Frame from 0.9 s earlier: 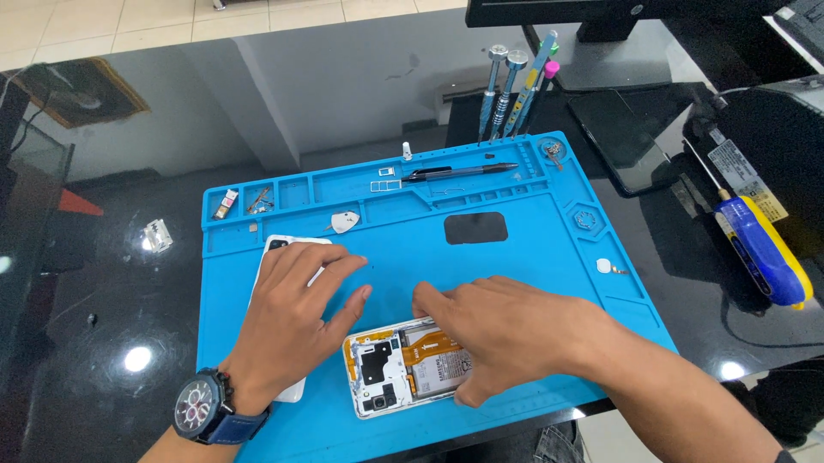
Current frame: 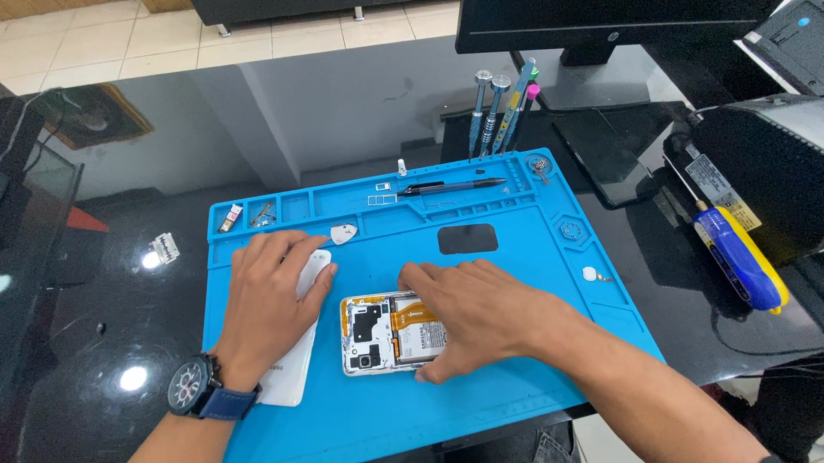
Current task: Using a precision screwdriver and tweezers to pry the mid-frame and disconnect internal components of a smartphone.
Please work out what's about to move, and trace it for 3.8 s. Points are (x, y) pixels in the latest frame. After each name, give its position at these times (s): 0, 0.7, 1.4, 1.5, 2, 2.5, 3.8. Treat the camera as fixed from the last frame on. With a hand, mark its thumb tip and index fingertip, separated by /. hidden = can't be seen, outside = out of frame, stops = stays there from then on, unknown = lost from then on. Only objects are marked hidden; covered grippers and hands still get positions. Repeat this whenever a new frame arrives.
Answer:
opened white smartphone: (422, 331) (424, 281) (400, 300) (405, 301) (391, 269) (364, 283) (386, 308)
small white pry pick: (342, 234) (349, 241) (358, 250) (362, 255) (416, 220) (468, 185) hidden
left hand: (331, 269)/(324, 240) (342, 236)/(338, 231) (347, 257)/(352, 243) (358, 264)/(369, 251) (347, 268)/(354, 225) (339, 276)/(340, 262) (395, 332)/(379, 281)
right hand: (419, 382)/(411, 298) (424, 327)/(407, 247) (419, 324)/(369, 258) (421, 322)/(369, 258) (415, 269)/(381, 235) (458, 206)/(461, 163) (459, 287)/(449, 279)

